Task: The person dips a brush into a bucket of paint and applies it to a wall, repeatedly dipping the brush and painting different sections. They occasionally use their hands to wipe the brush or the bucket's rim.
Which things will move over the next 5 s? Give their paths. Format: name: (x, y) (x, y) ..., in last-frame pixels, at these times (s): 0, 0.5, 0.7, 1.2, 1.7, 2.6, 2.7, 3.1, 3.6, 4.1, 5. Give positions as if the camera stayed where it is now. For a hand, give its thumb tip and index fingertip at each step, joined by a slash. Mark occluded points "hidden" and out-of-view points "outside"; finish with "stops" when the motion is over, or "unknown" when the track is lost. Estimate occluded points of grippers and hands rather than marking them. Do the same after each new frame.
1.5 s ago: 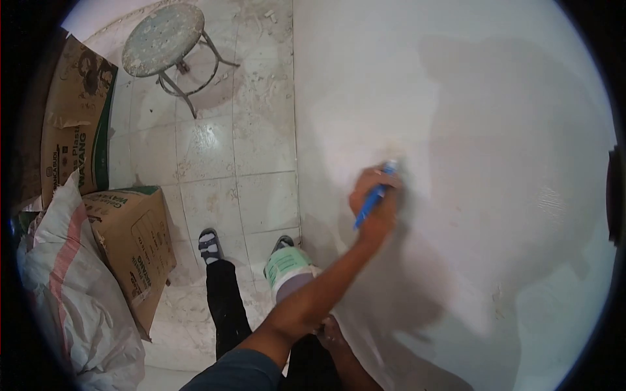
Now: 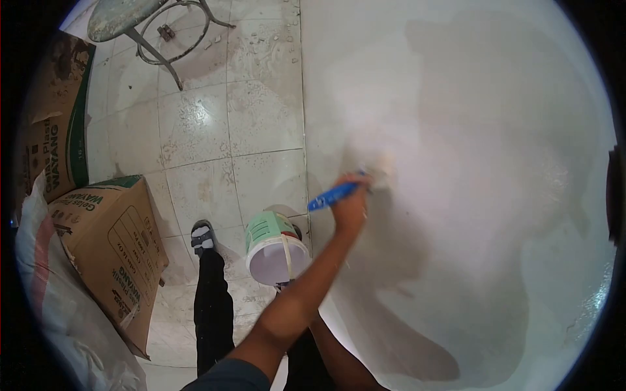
blue-handled paintbrush: (352, 186) (206, 233) (195, 231) (192, 209) (207, 175) (213, 164) (212, 163) (204, 167) (210, 179) (322, 128) (318, 155)
white paint bucket with green label: (276, 251) (258, 218) (240, 199) (227, 175) (224, 172) (222, 172) stops
left hand: (368, 184)/(367, 188) (197, 233)/(198, 228) (187, 229)/(189, 227) (186, 208)/(188, 208) (205, 176)/(206, 178) (210, 166)/(207, 163) (209, 165)/(206, 162) (191, 172)/(193, 171) (187, 192)/(194, 186) (297, 123)/(308, 121) (319, 156)/(318, 156)
right hand: (288, 289)/(287, 290) (259, 227)/(262, 241) (244, 201)/(248, 218) (249, 179)/(251, 179) (238, 189)/(259, 175) (238, 187)/(251, 174) (237, 186)/(249, 173) (243, 221)/(252, 208) (230, 275)/(238, 271) (239, 280)/(239, 270) (238, 271)/(242, 270)

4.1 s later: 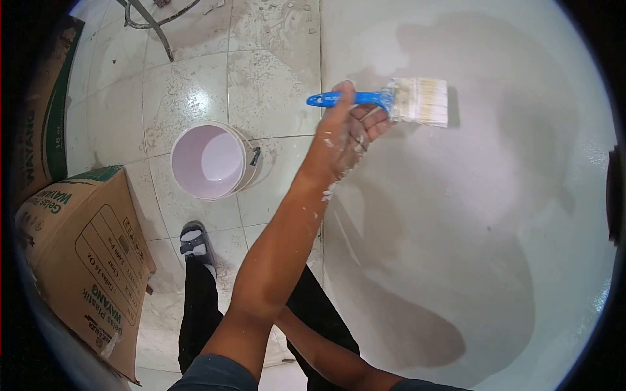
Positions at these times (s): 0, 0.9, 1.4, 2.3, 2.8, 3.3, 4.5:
blue-handled paintbrush: (383, 100) (361, 141) (355, 166) (341, 112) (335, 130) (329, 158) (315, 110)
left hand: (345, 86)/(358, 87) (363, 143)/(361, 143) (357, 166)/(356, 168) (351, 108)/(344, 104) (338, 124)/(334, 123) (331, 156)/(329, 159) (321, 116)/(319, 115)
right hand: (240, 300)/(239, 287) (240, 294)/(244, 291) (244, 290)/(246, 296) (244, 292)/(254, 293) (248, 298)/(259, 299) (256, 296)/(247, 297) (265, 320)/(270, 314)

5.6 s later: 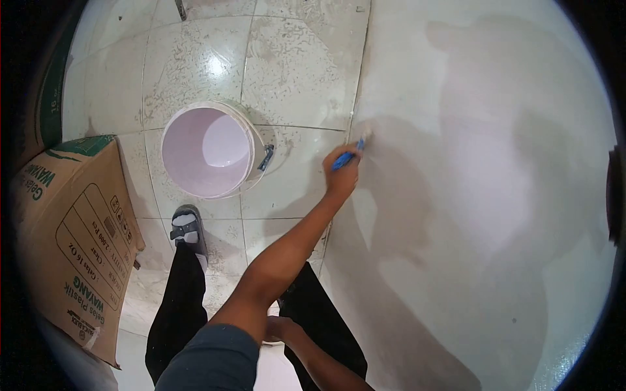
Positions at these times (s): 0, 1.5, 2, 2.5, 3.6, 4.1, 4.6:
blue-handled paintbrush: (354, 151) (362, 154) (510, 199) (416, 123) (588, 171) (346, 103) (476, 191)
left hand: (359, 153)/(356, 157) (370, 159)/(366, 162) (501, 222)/(512, 225) (425, 136)/(426, 133) (587, 169)/(585, 151) (351, 104)/(350, 102) (468, 198)/(465, 192)
right hand: (253, 333)/(262, 333) (248, 338)/(250, 340) (239, 352)/(237, 348) (252, 350)/(249, 341) (257, 352)/(259, 345) (230, 333)/(232, 320) (227, 341)/(228, 324)

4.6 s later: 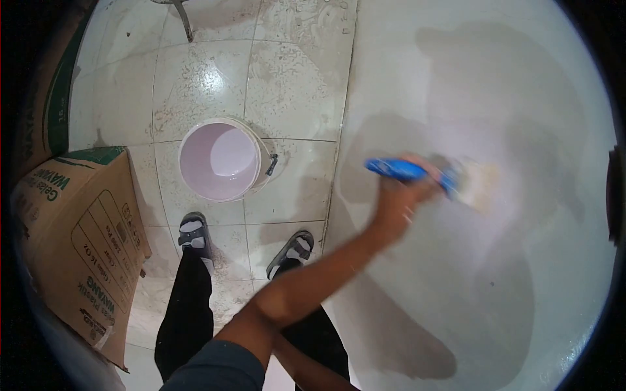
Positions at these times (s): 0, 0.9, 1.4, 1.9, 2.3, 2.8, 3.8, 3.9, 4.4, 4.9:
blue-handled paintbrush: (437, 177) (340, 168) (445, 297) (346, 172) (451, 263) (544, 292) hidden (570, 285) hidden hidden
left hand: (432, 183)/(428, 178) (342, 168)/(338, 170) (445, 305)/(449, 304) (359, 174)/(359, 175) (446, 260)/(443, 255) (536, 293)/(543, 295) unknown
right hand: (238, 333)/(238, 319) (251, 346)/(253, 341) (246, 355)/(251, 354) (270, 333)/(269, 331) (263, 324)/(261, 322) (306, 337)/(300, 333) outside outside outside unknown

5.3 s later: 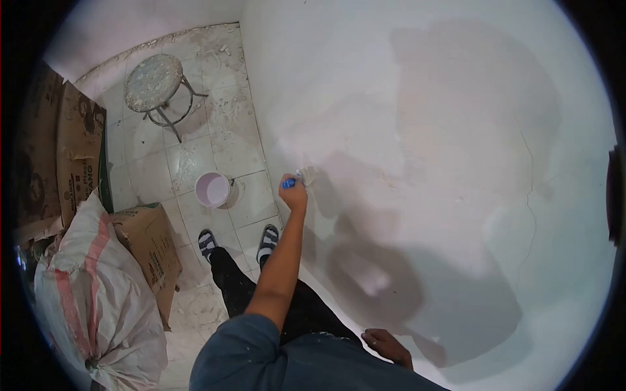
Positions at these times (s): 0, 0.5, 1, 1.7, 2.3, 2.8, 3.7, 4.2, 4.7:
blue-handled paintbrush: (297, 179) (341, 150) (376, 184) (341, 141) (291, 144) (370, 146) (226, 205) (285, 151) (347, 152)
left hand: (305, 178)/(304, 180) (340, 149)/(334, 151) (363, 178)/(359, 183) (339, 140)/(335, 140) (293, 148)/(293, 147) (359, 145)/(354, 141) (222, 215)/(219, 209) (283, 160)/(283, 161) (338, 157)/(330, 159)
right hand: (364, 337)/(368, 346) (484, 347)/(488, 340) (464, 302)/(471, 304) (467, 306)/(474, 312) (446, 281)/(454, 288) (466, 313)/(473, 321) (473, 314)/(477, 319) (451, 296)/(464, 300) (454, 305)/(466, 310)

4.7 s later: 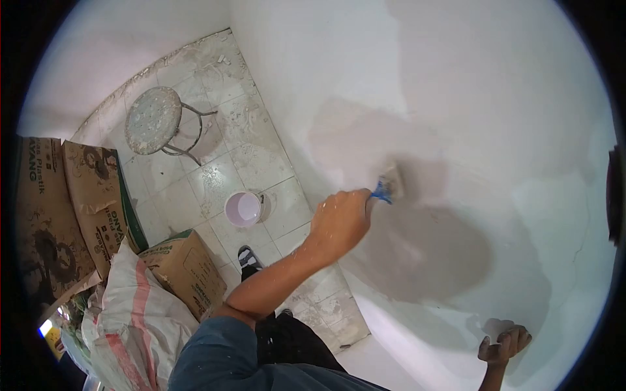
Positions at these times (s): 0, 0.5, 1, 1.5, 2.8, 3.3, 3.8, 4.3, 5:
blue-handled paintbrush: (381, 191) (333, 192) (332, 191) (365, 194) (249, 303) (249, 348) (249, 372) outside outside
white paint bucket with green label: (244, 208) (244, 208) (244, 208) (244, 208) (244, 208) (241, 210) (279, 270) (338, 364) (332, 390)
left hand: (372, 201)/(363, 200) (329, 198)/(328, 197) (329, 199)/(327, 202) (354, 199)/(350, 197) (248, 308)/(250, 313) (246, 350)/(253, 355) (249, 377)/(255, 382) outside outside
right hand: (490, 336)/(501, 341) (486, 332)/(499, 332) (487, 333)/(500, 333) (489, 336)/(499, 345) (299, 263)/(306, 262) (247, 202)/(251, 204) (279, 282)/(287, 283) (342, 370)/(344, 369) outside

